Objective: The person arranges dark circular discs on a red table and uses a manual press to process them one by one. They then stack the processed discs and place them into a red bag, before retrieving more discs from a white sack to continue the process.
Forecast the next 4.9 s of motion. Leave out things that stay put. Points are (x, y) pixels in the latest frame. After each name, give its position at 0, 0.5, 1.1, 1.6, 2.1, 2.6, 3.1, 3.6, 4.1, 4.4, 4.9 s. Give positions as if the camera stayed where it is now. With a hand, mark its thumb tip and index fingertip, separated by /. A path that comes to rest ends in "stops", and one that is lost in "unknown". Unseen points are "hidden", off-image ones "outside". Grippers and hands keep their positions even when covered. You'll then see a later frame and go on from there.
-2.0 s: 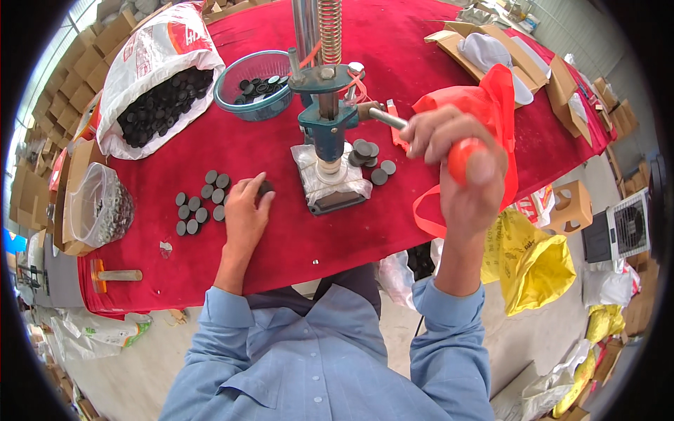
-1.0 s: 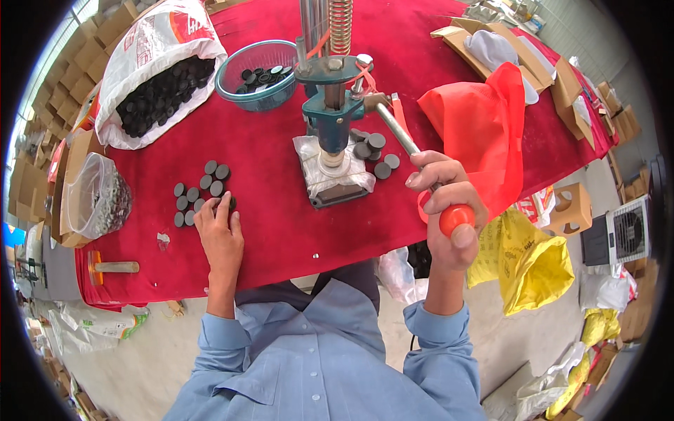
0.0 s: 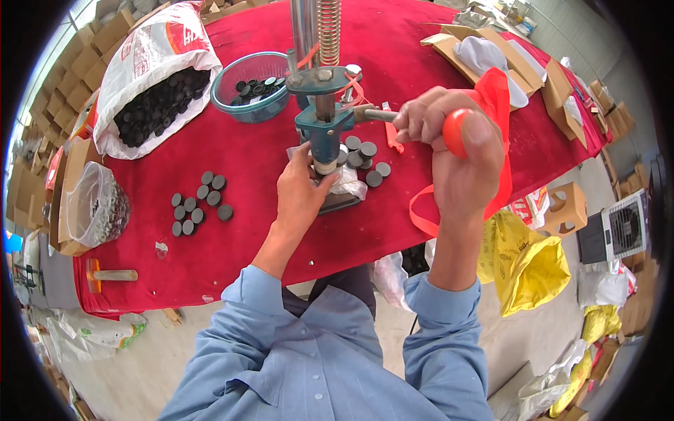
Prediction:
press lever with red knob: (461, 132) (434, 236) (462, 120) (434, 237) (444, 218) (462, 118) (434, 239) (460, 187) (463, 174) (435, 235) (466, 171)
dark round disc: (225, 213) (263, 196) (312, 176) hidden hidden hidden hidden hidden hidden hidden hidden
dark round disc: (214, 198) (214, 198) (214, 198) (214, 198) (222, 219) (311, 174) hidden hidden hidden hidden hidden
dark round disc: (218, 182) (218, 182) (218, 182) (218, 182) (218, 182) (218, 182) (245, 184) (277, 186) hidden hidden hidden
dark round disc: (207, 178) (207, 178) (207, 178) (207, 178) (207, 178) (207, 178) (207, 178) (207, 178) (207, 178) (232, 178) (280, 179)
left hand: (335, 177)/(310, 144) (245, 212)/(238, 198) (318, 185)/(301, 155) (265, 185)/(253, 170) (228, 220)/(222, 203) (327, 179)/(309, 147) (238, 189)/(229, 172) (283, 193)/(265, 166) (328, 179)/(306, 148) (226, 175)/(219, 163) (285, 187)/(275, 165)
right hand: (471, 115)/(423, 135) (442, 248)/(408, 225) (475, 107)/(425, 126) (448, 243)/(411, 223) (452, 227)/(416, 208) (476, 101)/(424, 119) (445, 251)/(408, 226) (472, 189)/(424, 178) (479, 173)/(423, 169) (445, 247)/(410, 223) (479, 168)/(429, 164)

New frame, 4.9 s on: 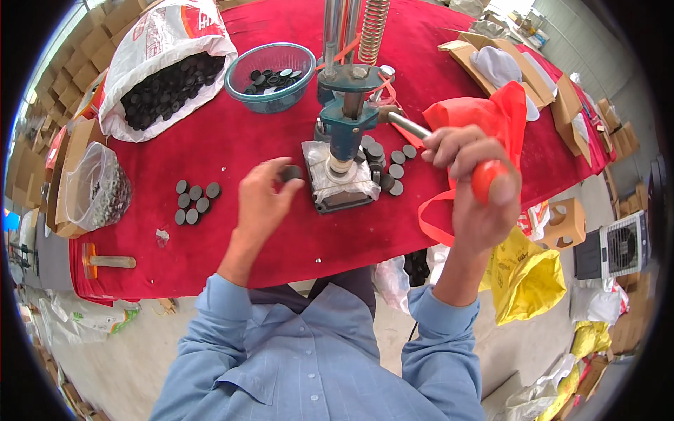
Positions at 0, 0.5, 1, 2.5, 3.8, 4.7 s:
press lever with red knob: (489, 181) (479, 205) (459, 231) (456, 234) (450, 241) (489, 135)
dark round disc: (192, 216) (192, 216) (192, 216) (192, 216) (192, 216) (316, 175)
left hand: (295, 182)/(286, 158) (336, 174)/(319, 147) (225, 203)/(222, 183) (210, 206)/(199, 192) (253, 198)/(243, 184) (320, 185)/(302, 153)
right hand: (504, 180)/(451, 171) (491, 214)/(443, 194) (469, 240)/(431, 215) (463, 244)/(429, 217) (460, 253)/(424, 223) (506, 127)/(451, 136)

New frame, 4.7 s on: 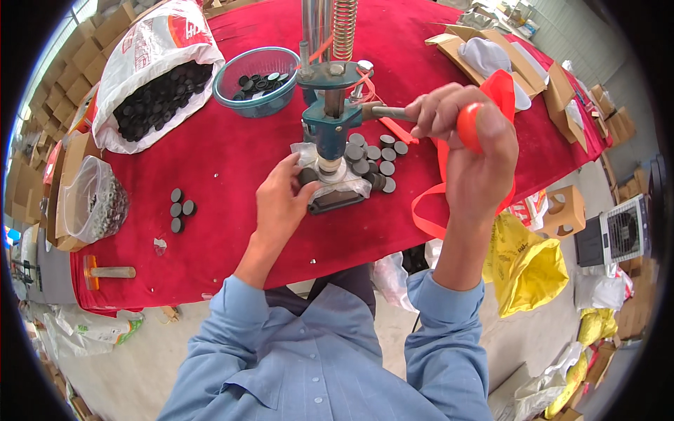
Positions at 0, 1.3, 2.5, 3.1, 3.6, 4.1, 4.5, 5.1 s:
press lever with red knob: (475, 126) (476, 189) (457, 217) (481, 121) (445, 234) (465, 209) (475, 101) (443, 231)
dark round disc: (189, 207) (263, 193) hidden hidden hidden hidden hidden hidden
dark round disc: (177, 195) (177, 195) (188, 197) (320, 174) hidden hidden hidden hidden
dark round disc: (176, 209) (176, 209) (176, 209) (176, 209) (200, 206) (227, 202) (316, 172) hidden
dark round disc: (177, 225) (177, 225) (177, 225) (177, 225) (177, 225) (177, 225) (177, 225) (222, 205)
left hand: (314, 186)/(295, 156) (278, 196)/(260, 170) (195, 198)/(187, 185) (336, 175)/(320, 142) (206, 204)/(196, 191) (236, 202)/(230, 186) (333, 176)/(321, 143) (202, 221)/(188, 207)
right hand: (490, 116)/(437, 129) (488, 187)/(440, 176) (470, 229)/(429, 203) (503, 107)/(442, 122) (457, 248)/(420, 219) (476, 214)/(432, 193) (489, 76)/(435, 102) (456, 250)/(420, 216)

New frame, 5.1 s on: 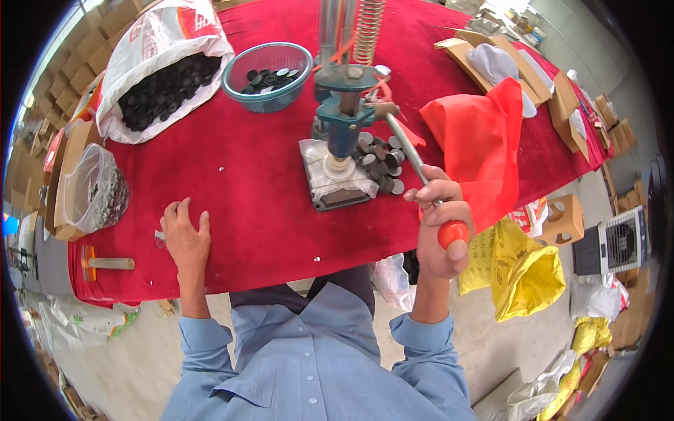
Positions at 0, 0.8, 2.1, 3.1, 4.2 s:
press lever with red knob: (453, 235) (496, 143) (498, 136) (496, 144) (465, 230)
dark round disc: (227, 202) (314, 172) (320, 174) (340, 166) hidden
left hand: (205, 213)/(192, 199) (325, 182)/(306, 147) (325, 185)/(317, 164) (348, 171)/(336, 151) (328, 184)/(315, 158)
right hand: (465, 253)/(430, 219) (518, 144)/(463, 139) (523, 130)/(461, 130) (514, 145)/(451, 137) (471, 244)/(430, 218)

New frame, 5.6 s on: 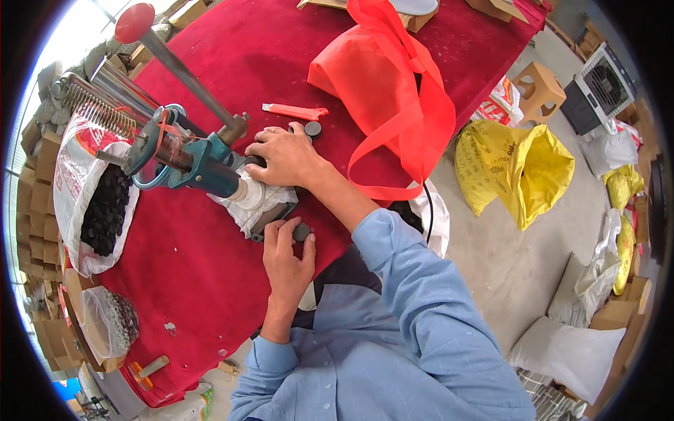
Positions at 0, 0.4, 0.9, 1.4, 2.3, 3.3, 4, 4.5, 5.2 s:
stack of dark discs: hidden hidden hidden hidden (315, 155) (312, 142) (233, 296) (239, 291) (249, 287)
left hand: (309, 237)/(299, 220) (310, 236)/(300, 218) (314, 234)/(302, 217) (317, 234)/(303, 217) (322, 233)/(307, 218) (303, 227)/(295, 214) (209, 286)/(227, 272) (223, 309)/(214, 287) (250, 302)/(231, 285)
right hand: (252, 172)/(255, 154) (310, 162)/(303, 148) (362, 130)/(352, 121) (354, 133)/(346, 127) (318, 163)/(304, 145) (302, 161)/(302, 142) (252, 299)/(215, 284) (252, 296)/(229, 280) (260, 295)/(239, 277)

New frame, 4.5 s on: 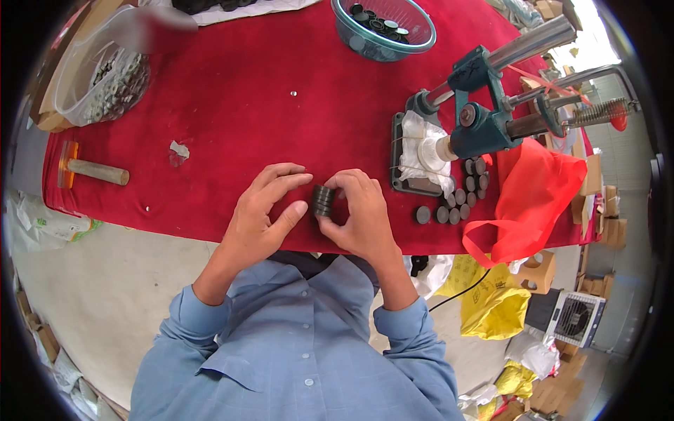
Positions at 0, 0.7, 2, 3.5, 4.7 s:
stack of dark discs: (323, 201) (335, 207) (280, 197) (378, 201) hidden
left hand: (305, 207)/(309, 175) (312, 218)/(322, 188) (214, 199)/(216, 186) (329, 217)/(337, 198) (414, 214)/(429, 200)
right hand: (325, 215)/(332, 185) (334, 222)/(338, 190) (282, 210)/(282, 181) (375, 215)/(378, 178) (467, 208)/(470, 204)

